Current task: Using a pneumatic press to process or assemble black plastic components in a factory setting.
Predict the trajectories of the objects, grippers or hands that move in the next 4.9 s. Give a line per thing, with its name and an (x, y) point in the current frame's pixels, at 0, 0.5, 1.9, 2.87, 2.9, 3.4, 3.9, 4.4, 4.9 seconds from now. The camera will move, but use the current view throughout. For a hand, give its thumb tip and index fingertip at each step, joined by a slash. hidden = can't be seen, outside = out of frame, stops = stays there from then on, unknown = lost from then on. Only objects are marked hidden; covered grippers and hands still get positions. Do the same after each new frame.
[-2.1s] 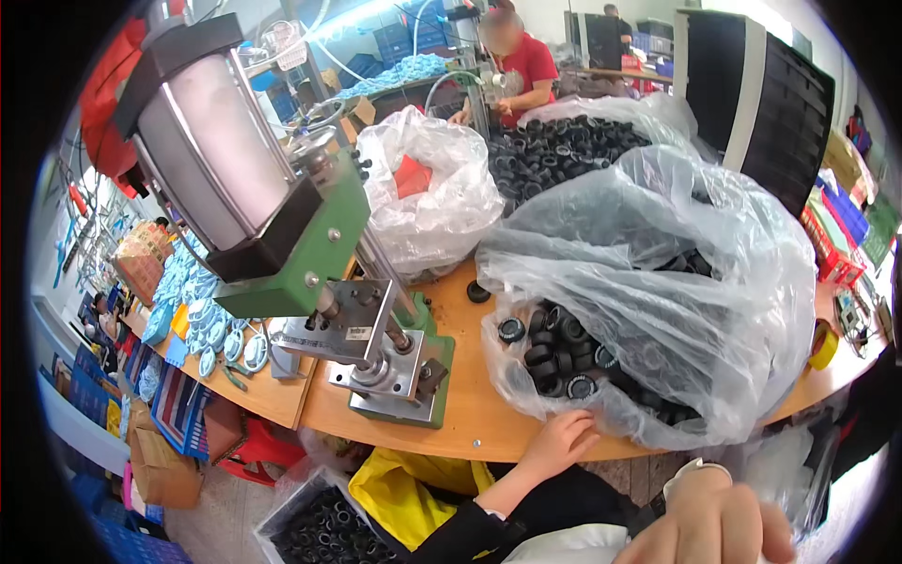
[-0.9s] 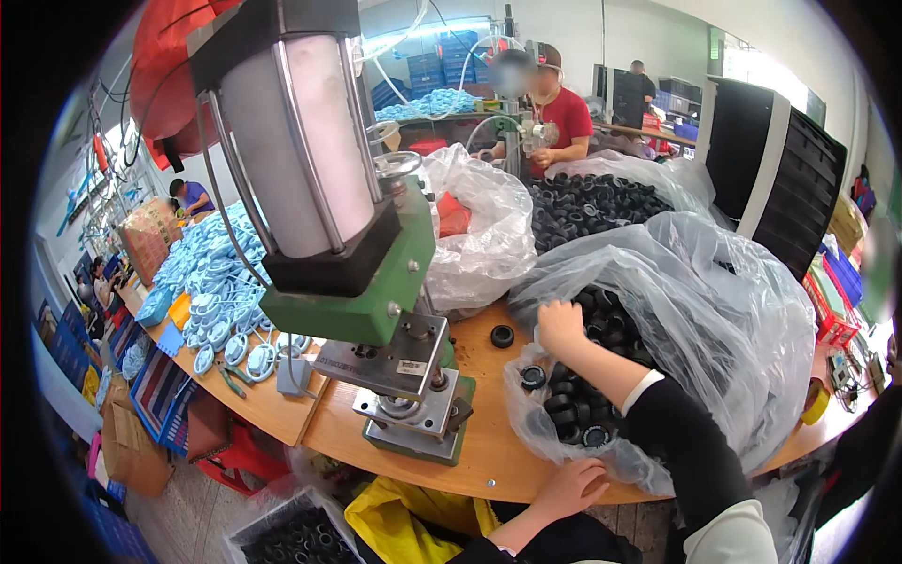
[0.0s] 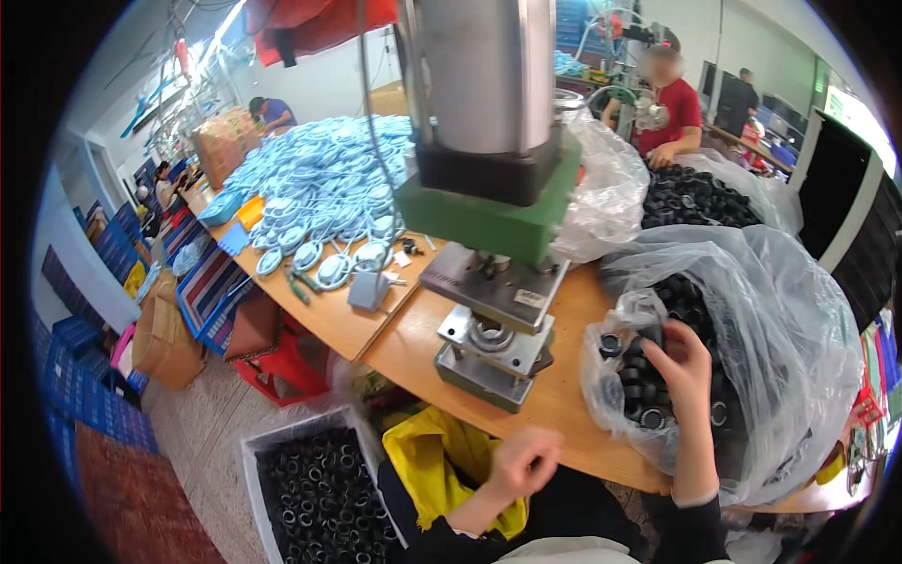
gray wired switch box: (368, 290) (368, 290) (368, 290) (368, 290) (368, 290) (368, 292) (343, 308) (335, 423) (341, 422)
black plastic ring: (536, 462) (490, 326) (491, 336) stops
black plastic ring: (653, 337) (606, 423) (641, 400) hidden hidden hidden hidden hidden hidden
black plastic ring: (610, 345) (610, 345) (610, 345) (608, 342) (608, 343) (656, 400) (661, 403) (622, 404) (613, 375)
left hand: (555, 449)/(555, 443) (520, 316)/(499, 298) (402, 403)/(395, 399) (390, 406)/(385, 400) (393, 403)/(389, 398) (363, 303)/(346, 283) (357, 312)/(327, 293) (346, 423)/(322, 405) (359, 426)/(326, 409)
right hand: (644, 351)/(659, 326) (595, 440)/(615, 403) (637, 396)/(642, 380) (606, 355)/(613, 341) (606, 356)/(613, 341) (644, 414)/(659, 383) (648, 419)/(665, 383) (615, 423)/(627, 388) (602, 379)/(630, 344)

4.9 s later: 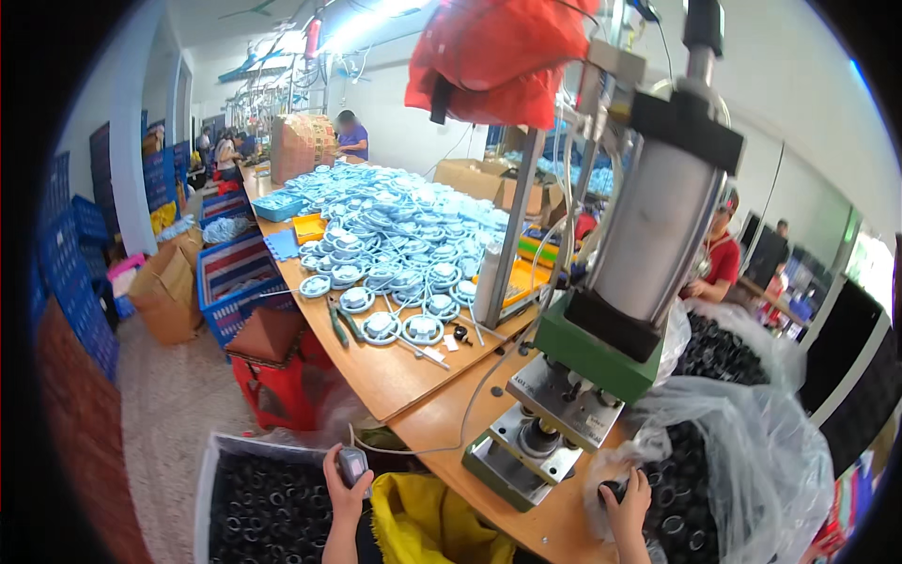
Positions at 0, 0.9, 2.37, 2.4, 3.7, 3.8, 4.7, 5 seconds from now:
gray wired switch box: (351, 464) (439, 405) (501, 376) (501, 376) (501, 376) (501, 376) (501, 376) (509, 373)
left hand: (369, 474)/(339, 447) (447, 417)/(437, 386) (569, 292)/(581, 283) (566, 298)/(580, 287) (588, 247)/(598, 256) (584, 247)/(593, 248) (543, 305)/(541, 312) (525, 392)/(509, 357)
right hand: (602, 494)/(635, 469) (624, 538)/(618, 507) (704, 518)/(703, 510) (703, 518)/(703, 510) (699, 515)/(700, 509) (698, 517)/(700, 510) (700, 522)/(700, 516) (694, 523)/(695, 514)

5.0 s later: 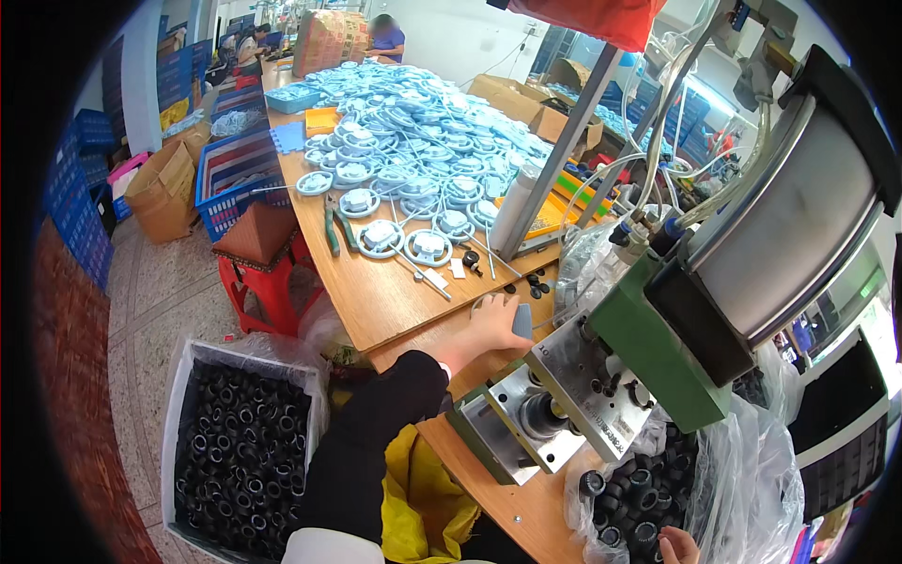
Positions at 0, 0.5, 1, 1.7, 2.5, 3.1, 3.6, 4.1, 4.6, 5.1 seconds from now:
gray wired switch box: (519, 324) (517, 328) (416, 396) (427, 372) (435, 379) stops
black plastic ring: (592, 484) (592, 484) (592, 484) (592, 484) (567, 472) (565, 476) (510, 435) (462, 395) (479, 397) (502, 400)
black plastic ring: hidden hidden hidden hidden hidden hidden (628, 504) (610, 501) (634, 504) (574, 464)
left hand: (528, 346)/(519, 301) (505, 346)/(526, 303) (388, 394)/(437, 393) (429, 379)/(419, 340) (430, 374)/(436, 345) (545, 411)/(545, 376) (270, 426)/(235, 414) (422, 374)/(423, 348) (441, 386)/(441, 352) (527, 411)/(517, 383)
right hand: (667, 540)/(669, 530) (672, 549)/(675, 539) (661, 547)/(664, 537) (574, 527)/(586, 513) (567, 485)/(591, 469) (570, 502)/(605, 471) (519, 422)/(546, 407) (593, 503)/(614, 490) (611, 516)/(634, 511) (551, 480)/(588, 450)

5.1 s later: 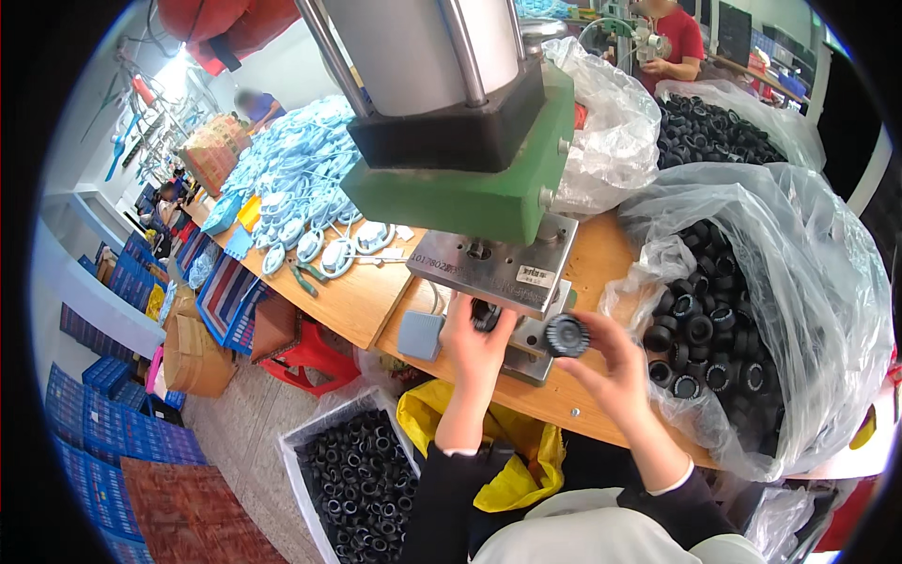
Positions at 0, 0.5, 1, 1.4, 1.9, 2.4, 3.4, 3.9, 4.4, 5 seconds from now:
black plastic ring: (565, 336) (515, 322) (497, 322) (497, 322) (497, 322) (497, 322) (399, 409) hidden hidden hidden
black plastic ring: hidden hidden (668, 334) (693, 323) (690, 341) (677, 342) (545, 323) (505, 313) stops
black plastic ring: hidden hidden hidden (665, 373) (665, 373) (665, 373) (665, 373) (665, 373) (663, 377) (680, 360)
left hand: (507, 309)/(481, 291) (387, 385)/(361, 373) (432, 328)/(429, 310) (436, 326)/(427, 307) (449, 331)/(432, 307) (447, 328)/(423, 302) (412, 400)/(385, 397) (405, 384)/(381, 372) (442, 329)/(432, 306) (462, 327)/(439, 296)
right hand: (560, 362)/(582, 312) (503, 336)/(517, 297) (659, 350)/(667, 334) (709, 327)/(708, 301) (679, 357)/(691, 322) (670, 362)/(681, 322) (536, 352)/(559, 301) (501, 337)/(514, 297) (662, 394)/(671, 367) (664, 382)/(693, 348)

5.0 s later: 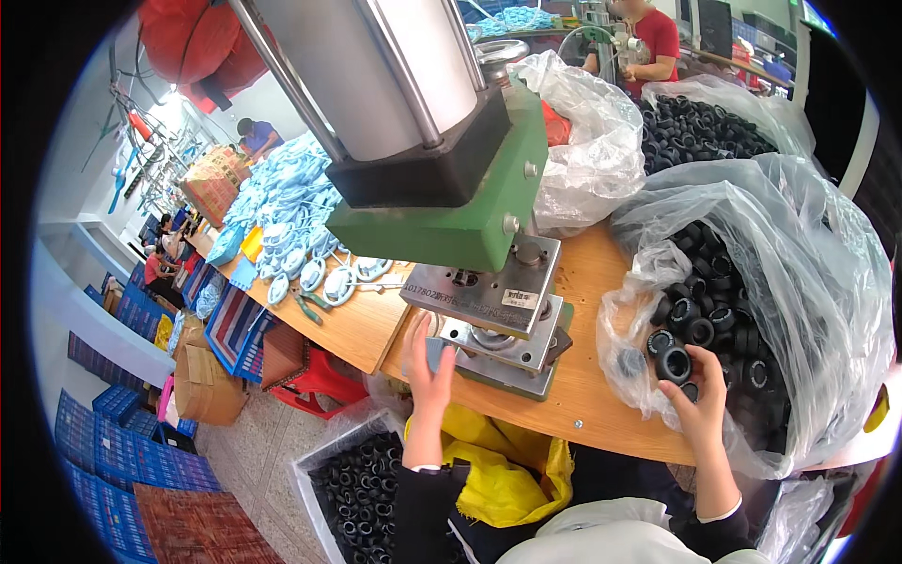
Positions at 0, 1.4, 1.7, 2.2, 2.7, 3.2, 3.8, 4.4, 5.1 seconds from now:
black plastic ring: (675, 364) (469, 352) (470, 344) (474, 325) hidden hidden hidden hidden hidden
black plastic ring: (660, 343) (653, 346) (661, 348) (604, 361) (491, 346) (477, 349) (480, 343) (484, 334) hidden
black plastic ring: hidden hidden hidden hidden (653, 356) (652, 360) (650, 345) (528, 344) hidden
left hand: (452, 349)/(428, 320) (431, 354)/(425, 334) (436, 352)/(429, 336) (506, 319)/(486, 290) (363, 454)/(327, 460) (432, 351)/(423, 331) (451, 350)/(427, 323) (499, 321)/(478, 299) (375, 415)/(346, 407)
right hand: (659, 388)/(686, 351) (651, 360)/(657, 338) (656, 359)/(667, 331) (588, 386)/(615, 337) (479, 347)/(491, 317) (647, 372)/(652, 340) (642, 372)/(662, 323) (522, 365)/(535, 313) (485, 358)/(494, 316)

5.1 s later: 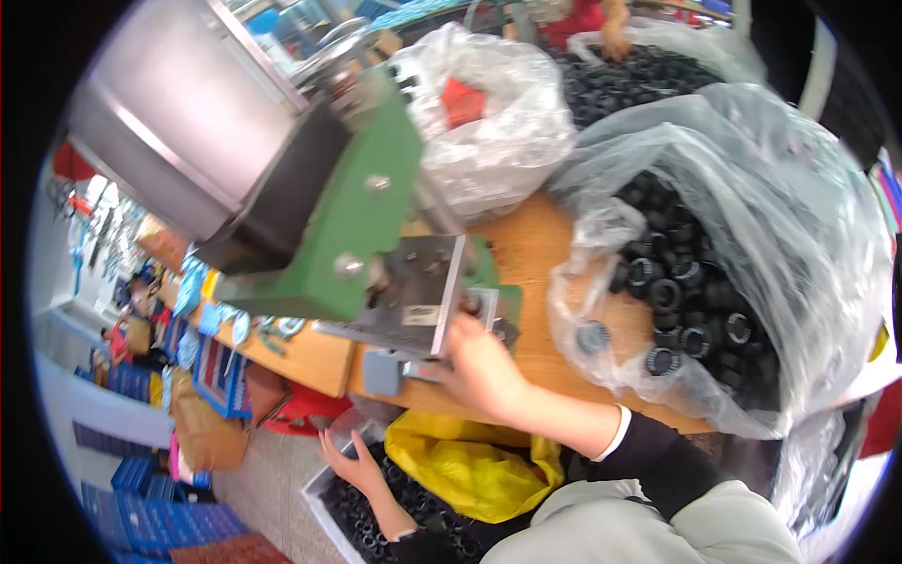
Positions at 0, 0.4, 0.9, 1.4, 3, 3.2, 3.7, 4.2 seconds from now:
black plastic ring: hidden (611, 273) (648, 285) (676, 309) (412, 350) stops
black plastic ring: hidden hidden hidden hidden (600, 326) (618, 317) (641, 292) (653, 309)
left hand: (355, 435)/(327, 433) (389, 364)/(372, 357) (418, 352)/(394, 331) (416, 363)/(392, 345) (386, 384)/(360, 372) (408, 353)/(385, 336) (419, 354)/(392, 334) (410, 356)/(388, 336)
right hand: (429, 370)/(429, 325) (623, 296)/(631, 254) (637, 273)/(657, 250) (670, 297)/(677, 269) (500, 353)/(510, 319) (623, 326)/(621, 297) (639, 301)/(641, 269) (645, 318)/(666, 291)

